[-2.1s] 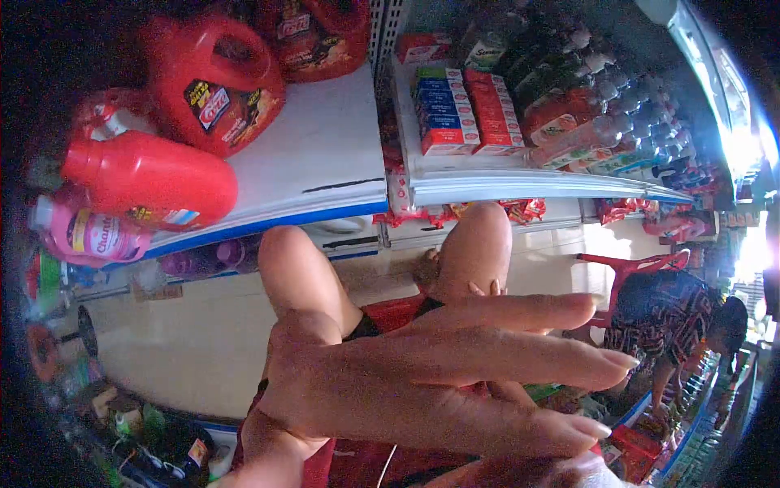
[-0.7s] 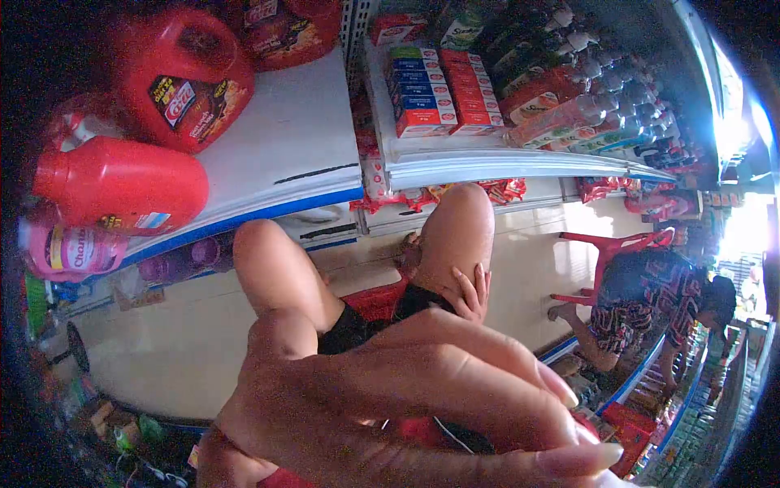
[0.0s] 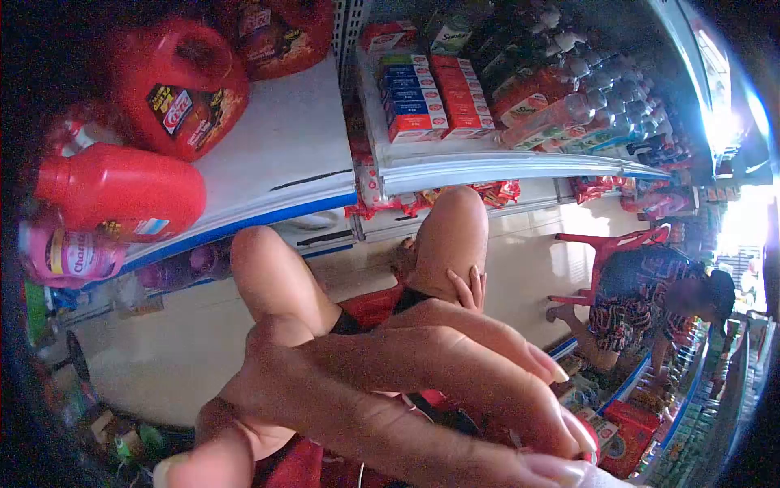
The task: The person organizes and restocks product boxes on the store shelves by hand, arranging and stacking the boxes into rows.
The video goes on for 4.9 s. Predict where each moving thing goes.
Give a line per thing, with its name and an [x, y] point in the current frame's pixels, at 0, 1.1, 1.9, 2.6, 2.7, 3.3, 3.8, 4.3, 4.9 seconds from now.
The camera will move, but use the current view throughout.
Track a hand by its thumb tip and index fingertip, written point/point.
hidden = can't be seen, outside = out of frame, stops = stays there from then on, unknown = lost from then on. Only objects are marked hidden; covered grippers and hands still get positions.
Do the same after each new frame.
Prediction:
left hand: outside/[517, 478] [167, 469]/outside unknown

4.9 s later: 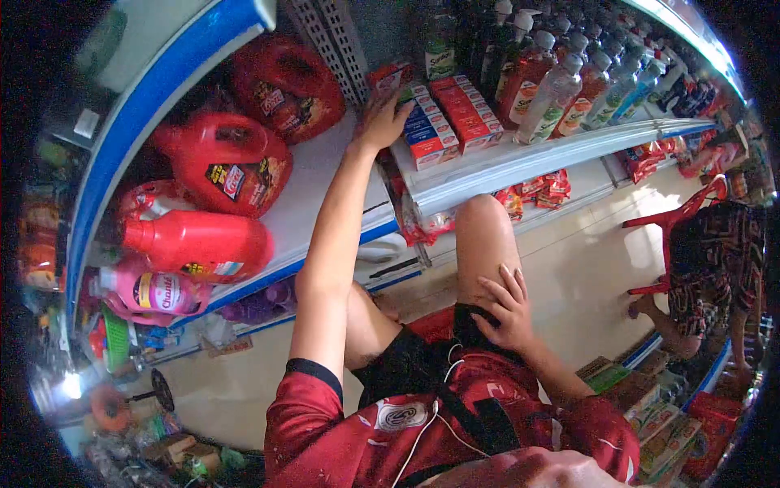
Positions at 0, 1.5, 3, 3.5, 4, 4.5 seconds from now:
green soap box: [414, 90] [309, 212] hidden hidden hidden [321, 210]
left hand: [413, 104]/[403, 84] [394, 318]/[386, 297] [466, 427]/[470, 411] [470, 425]/[473, 414] [473, 372]/[473, 361] [435, 226]/[433, 213]
right hand: [479, 315]/[477, 300] [324, 227]/[310, 201] [507, 390]/[499, 363] [499, 375]/[485, 359] [502, 375]/[496, 370] [545, 279]/[544, 281]

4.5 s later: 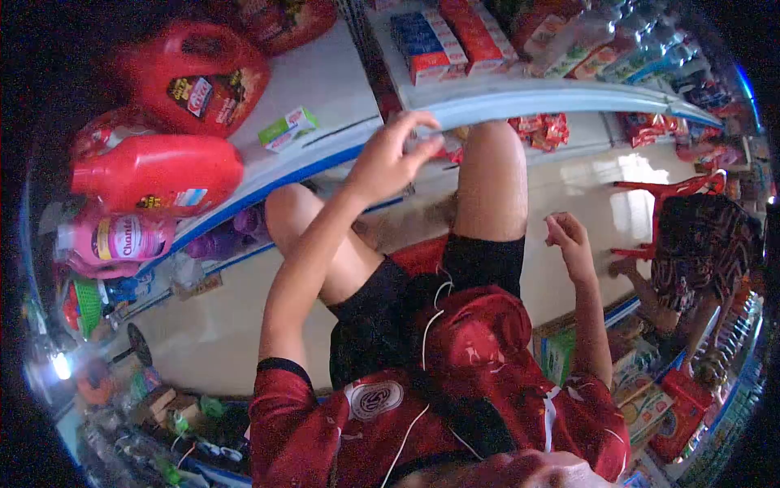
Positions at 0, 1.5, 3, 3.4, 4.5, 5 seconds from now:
blue soap box: hidden [255, 77] [287, 114] stops
left hand: [439, 143]/[436, 128] [275, 72]/[257, 67] [315, 124]/[300, 83] [318, 142]/[304, 79] [301, 150]/[299, 119] [298, 148]/[296, 109]
right hand: [547, 221]/[545, 222] [284, 71]/[282, 52] [409, 44]/[391, 37] [523, 27]/[483, 11] outside outside

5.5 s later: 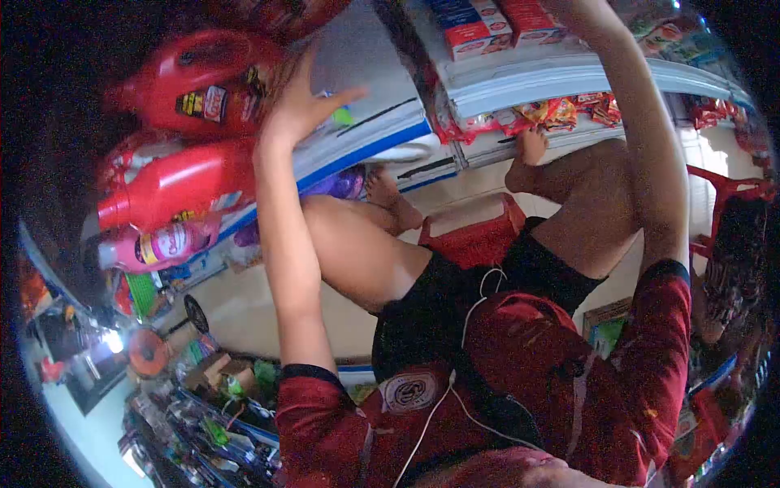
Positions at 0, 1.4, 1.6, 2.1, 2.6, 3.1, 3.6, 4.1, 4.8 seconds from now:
blue soap box: hidden [280, 91] [287, 98] [300, 98] stops
blue soap box: [467, 3] [467, 3] [467, 3] hidden hidden hidden hidden hidden [306, 77]
left hand: [359, 99]/[325, 47] [282, 86]/[271, 74] [291, 98]/[282, 85] [300, 97]/[297, 87] [307, 85]/[300, 84] [431, 29]/outside [421, 47]/[419, 2] [274, 69]/[259, 54] [298, 88]/[281, 73]
right hand: outside [297, 71]/[281, 56] [303, 85]/[294, 74] [327, 60]/[320, 54] outside [475, 2]/outside [457, 1]/outside [299, 47]/[286, 34] [308, 81]/[313, 72]

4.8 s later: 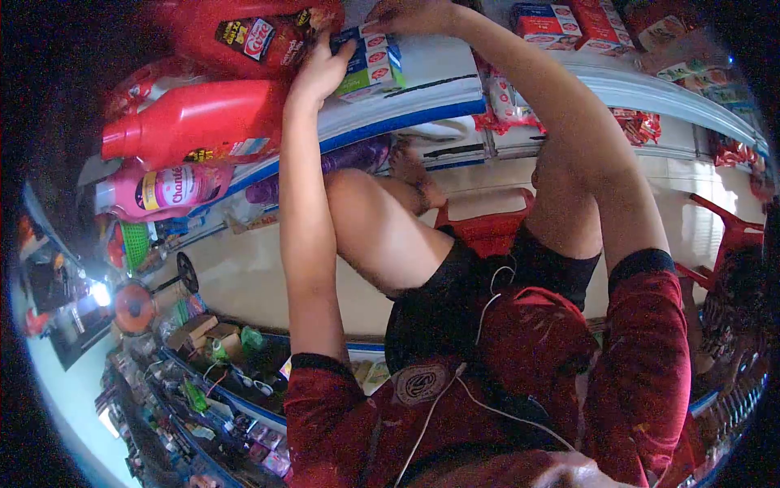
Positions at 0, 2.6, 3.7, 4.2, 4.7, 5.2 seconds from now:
blue soap box: [542, 11] outside [350, 23] stops
red soap box: [548, 32] [548, 32] [548, 32] [547, 31] [440, 45] [427, 59]
left hand: [354, 40]/[334, 23] outside [356, 30]/[337, 15] [518, 31]/outside [421, 55]/[418, 31] [409, 74]/[415, 47]
right hand: [368, 33]/[371, 27] outside [541, 16]/outside [570, 37]/[565, 13] [467, 59]/[460, 31] [467, 79]/[446, 42]

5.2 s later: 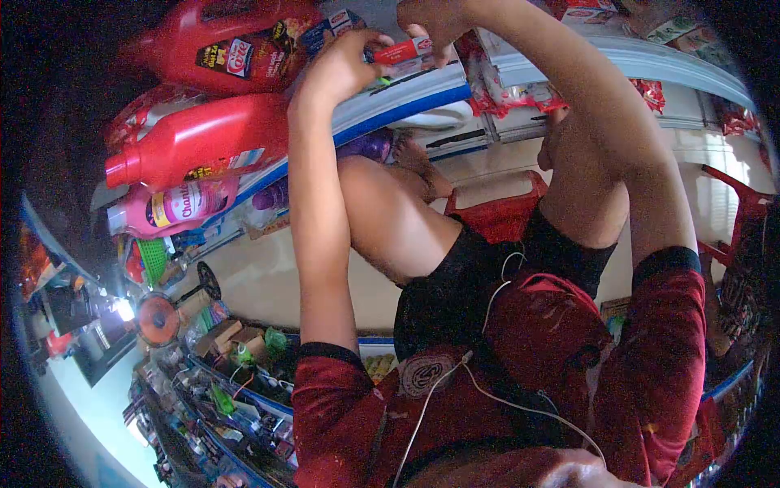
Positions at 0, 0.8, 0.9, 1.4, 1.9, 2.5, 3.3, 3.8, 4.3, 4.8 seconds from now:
red soap box: hidden hidden hidden hidden hidden outside [382, 24] [402, 30] [419, 28] [418, 31]
left hand: [387, 69]/[390, 42] [509, 3]/outside [523, 10]/outside [536, 27]/outside [509, 27]/outside [469, 7]/outside [382, 37]/[373, 17] [396, 35]/[387, 22] [410, 21]/[406, 13] [429, 30]/[405, 20]
right hand: [444, 66]/[419, 33] outside outside outside outside outside [406, 25]/[392, 8] [414, 21]/[403, 19] [437, 19]/[421, 17] [466, 64]/[418, 34]

